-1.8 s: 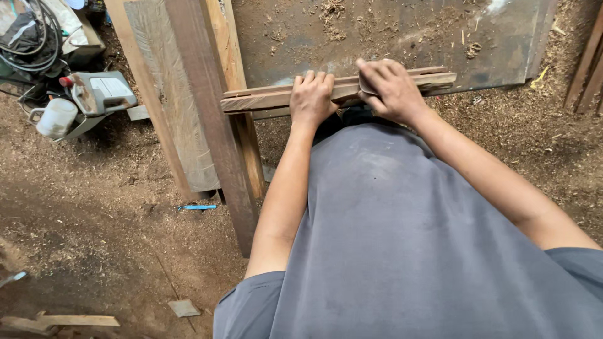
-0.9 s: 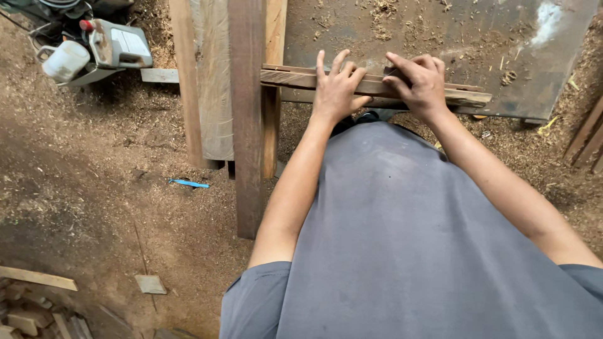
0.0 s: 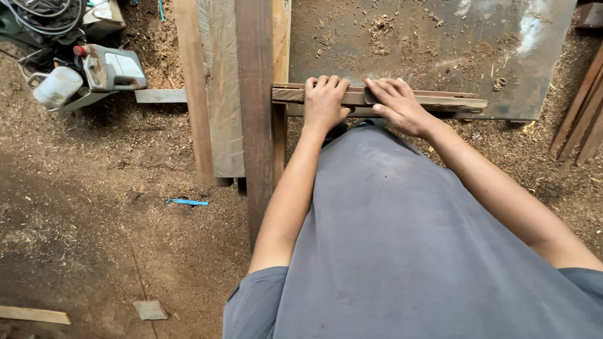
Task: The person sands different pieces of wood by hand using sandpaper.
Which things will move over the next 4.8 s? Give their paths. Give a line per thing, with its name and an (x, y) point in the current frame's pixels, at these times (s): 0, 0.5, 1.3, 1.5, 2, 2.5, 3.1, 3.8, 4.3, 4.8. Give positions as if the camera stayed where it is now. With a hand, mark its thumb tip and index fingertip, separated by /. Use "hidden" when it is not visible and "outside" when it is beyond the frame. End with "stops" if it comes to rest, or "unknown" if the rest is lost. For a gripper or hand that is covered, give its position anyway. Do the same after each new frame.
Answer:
folded brown sandpaper: (371, 95) (379, 96) (373, 102) (367, 100) (369, 95) (331, 98) (355, 89) (402, 84) (405, 87) (417, 85)
left hand: (347, 110)/(346, 85) (347, 111)/(348, 85) (343, 109)/(346, 83) (342, 110)/(345, 83) (326, 109)/(327, 77) (309, 108)/(313, 73) (341, 112)/(344, 78) (350, 108)/(351, 85) (359, 113)/(360, 81) (367, 107)/(378, 63)
right hand: (375, 108)/(368, 79) (375, 111)/(376, 80) (363, 121)/(371, 74) (360, 118)/(367, 73) (356, 112)/(366, 69) (323, 115)/(326, 71) (356, 91)/(353, 81) (405, 94)/(406, 77) (403, 101)/(407, 76) (417, 91)/(416, 84)

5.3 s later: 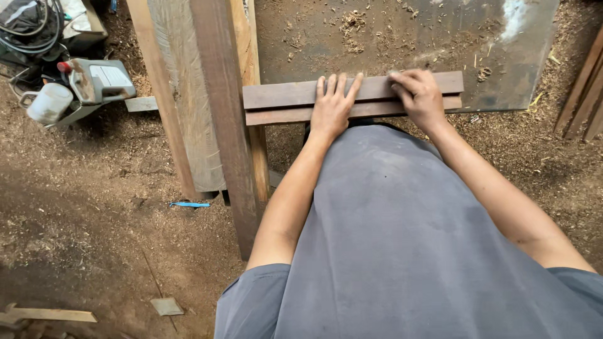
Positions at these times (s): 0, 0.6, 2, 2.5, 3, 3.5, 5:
folded brown sandpaper: (395, 79) (409, 80) (416, 89) (417, 91) (418, 73) (404, 83) (389, 97)
left hand: (340, 111)/(360, 72) (346, 118)/(357, 68) (349, 116)/(356, 69) (350, 116)/(354, 71) (352, 118)/(349, 69) (351, 118)/(346, 72) (349, 117)/(344, 72)
right hand: (393, 89)/(391, 79) (416, 80)/(408, 73) (420, 92)/(414, 88) (423, 95)/(416, 86) (419, 83)/(415, 77) (406, 85)/(401, 78) (395, 100)/(389, 93)

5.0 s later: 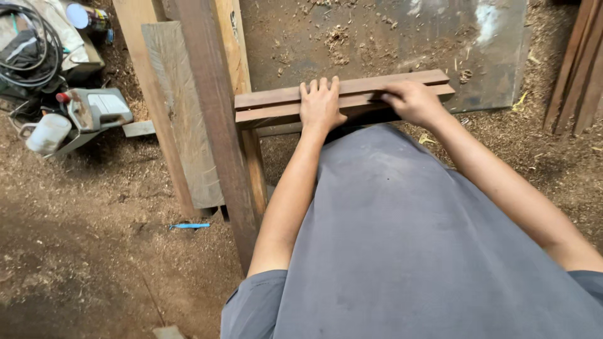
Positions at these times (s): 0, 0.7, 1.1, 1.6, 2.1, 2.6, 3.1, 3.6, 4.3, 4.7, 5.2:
grooved brown wood piece: (343, 98) (341, 111) (347, 114) (341, 109) stops
folded brown sandpaper: (380, 95) (358, 116) (327, 118) (330, 99) (353, 92) (373, 91) (367, 92) (336, 101) (357, 94) (344, 102) (359, 93)
left hand: (343, 117)/(335, 74) (325, 133)/(330, 81) (310, 137)/(312, 90) (307, 134)/(307, 92) (308, 137)/(307, 94) (310, 137)/(308, 93) (312, 136)/(311, 94) (309, 133)/(307, 91) stops
right hand: (386, 97)/(379, 91) (370, 114)/(364, 105) (337, 119)/(329, 114) (341, 112)/(332, 106) (358, 105)/(352, 99) (375, 101)/(370, 94) (371, 102)/(365, 98) (341, 115)/(336, 109) (360, 103)/(355, 96) (351, 114)/(344, 106) (361, 103)/(357, 96)

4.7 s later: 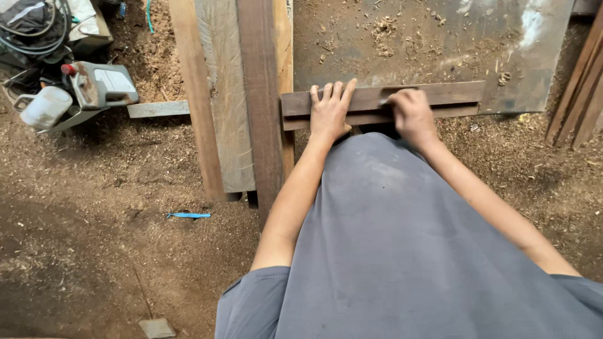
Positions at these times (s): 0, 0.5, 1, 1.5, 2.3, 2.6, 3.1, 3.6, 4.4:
grooved brown wood piece: (382, 105) (383, 104) (387, 103) (389, 101) (391, 99) (388, 102) (410, 83) (405, 85) (405, 87)
folded brown sandpaper: (392, 95) (406, 87) (359, 94) (375, 96) (432, 88) (464, 81) (471, 67) (469, 65) (496, 54)
left hand: (347, 128)/(354, 80) (347, 129)/(354, 79) (345, 122)/(356, 78) (347, 125)/(356, 78) (403, 116)/(396, 73) (401, 114)/(383, 84) (401, 103)/(412, 70) (402, 99)/(407, 67) (397, 93)/(404, 77)
right hand: (398, 107)/(391, 100) (407, 97)/(404, 91) (364, 112)/(360, 100) (385, 111)/(380, 103) (430, 103)/(427, 98) (465, 86)/(467, 79) (472, 76)/(470, 73) (468, 73)/(463, 70) (483, 65)/(476, 53)

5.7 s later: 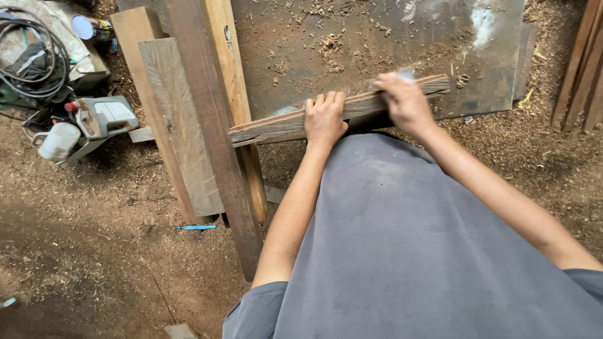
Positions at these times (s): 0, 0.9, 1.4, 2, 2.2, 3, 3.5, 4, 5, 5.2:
folded brown sandpaper: (399, 77) (340, 94) (342, 102) (337, 101) (394, 84) (327, 104) (326, 106) (352, 99) (378, 86) (327, 110)
left hand: (335, 116)/(338, 101) (312, 133)/(308, 95) (312, 132)/(308, 103) (309, 127)/(303, 102) (312, 128)/(303, 104) (312, 128)/(305, 103) stops
right hand: (380, 95)/(372, 85) (337, 112)/(327, 98) (337, 120)/(325, 104) (339, 124)/(319, 114) (381, 93)/(374, 75) (331, 118)/(320, 108) (336, 120)/(334, 111) (357, 109)/(356, 109) (376, 95)/(379, 96) (340, 122)/(334, 119)

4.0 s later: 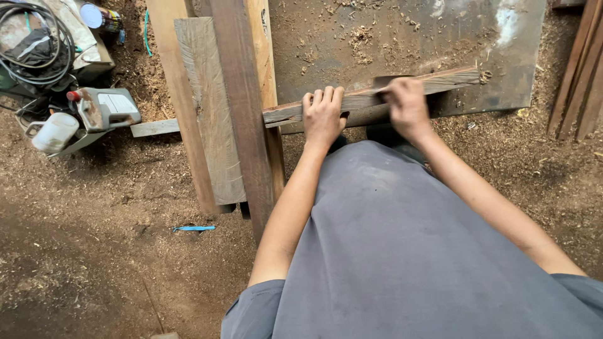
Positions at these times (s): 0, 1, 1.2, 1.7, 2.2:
folded brown sandpaper: (385, 85) (411, 73) (359, 96) stops
right hand: (389, 96)/(389, 95) (409, 82)/(412, 83) (371, 108)/(366, 105) (373, 108)/(364, 104) (366, 110)/(357, 106)

